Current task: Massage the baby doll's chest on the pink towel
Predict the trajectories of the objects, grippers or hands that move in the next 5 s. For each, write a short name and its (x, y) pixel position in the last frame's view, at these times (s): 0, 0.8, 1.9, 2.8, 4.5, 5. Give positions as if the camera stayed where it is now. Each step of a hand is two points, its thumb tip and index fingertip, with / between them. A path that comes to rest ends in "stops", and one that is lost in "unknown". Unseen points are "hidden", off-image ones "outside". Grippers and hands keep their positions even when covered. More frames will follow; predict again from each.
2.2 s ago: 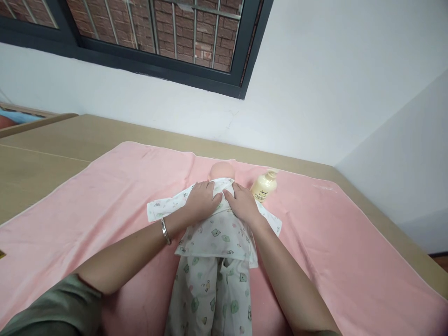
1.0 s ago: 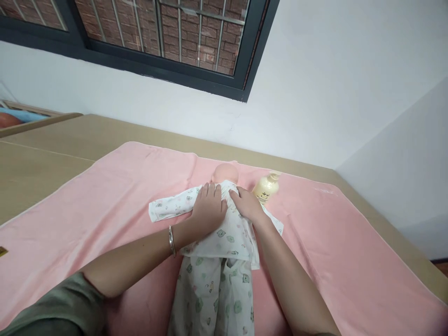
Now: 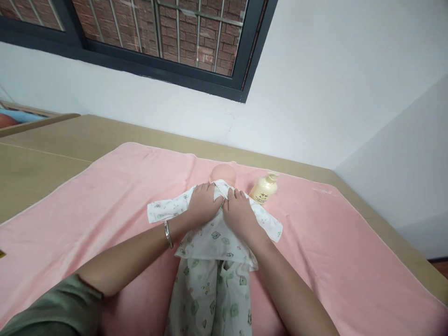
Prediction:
left hand: (217, 194)/(217, 192) (219, 194)/(217, 191) (217, 194)/(217, 188) (250, 160)/(258, 167) unknown
right hand: (227, 198)/(229, 188) (227, 195)/(228, 186) (229, 194)/(225, 184) (268, 184)/(265, 169) (172, 289)/(185, 213) (175, 294)/(189, 214)

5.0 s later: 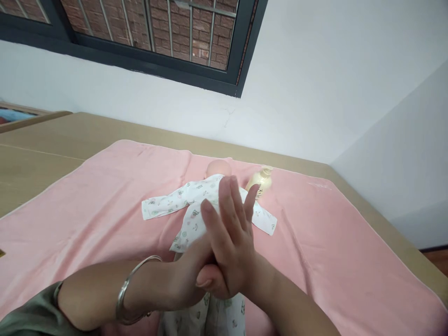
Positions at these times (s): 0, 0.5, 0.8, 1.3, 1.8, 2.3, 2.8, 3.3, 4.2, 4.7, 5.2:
baby doll in white patterned pajamas: (202, 224) (202, 224) (202, 224) (209, 234) (208, 231) (209, 230) stops
left hand: (197, 236)/(211, 186) (219, 210)/(240, 193) (231, 217)/(249, 207) (202, 163)/(210, 160) (208, 185)/(213, 182) (208, 187)/(213, 183) (209, 189)/(210, 181) (214, 193)/(213, 183) (213, 191)/(213, 182) (216, 196)/(217, 184) (214, 190)/(212, 181)
right hand: (163, 286)/(177, 208) outside/(130, 267) (192, 231)/(198, 183) (201, 201)/(199, 185) (213, 197)/(215, 182) (213, 196)/(213, 183) (217, 187)/(229, 179) (220, 190)/(223, 186) (222, 188)/(227, 182) unknown

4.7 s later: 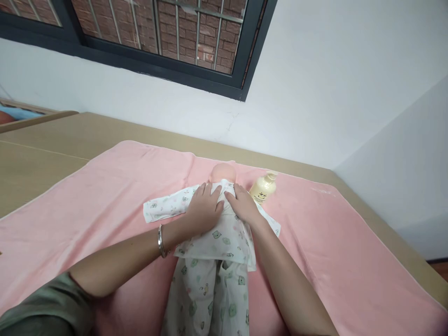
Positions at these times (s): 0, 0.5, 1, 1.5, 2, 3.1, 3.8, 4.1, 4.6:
left hand: (220, 200)/(221, 188) (217, 193)/(215, 184) stops

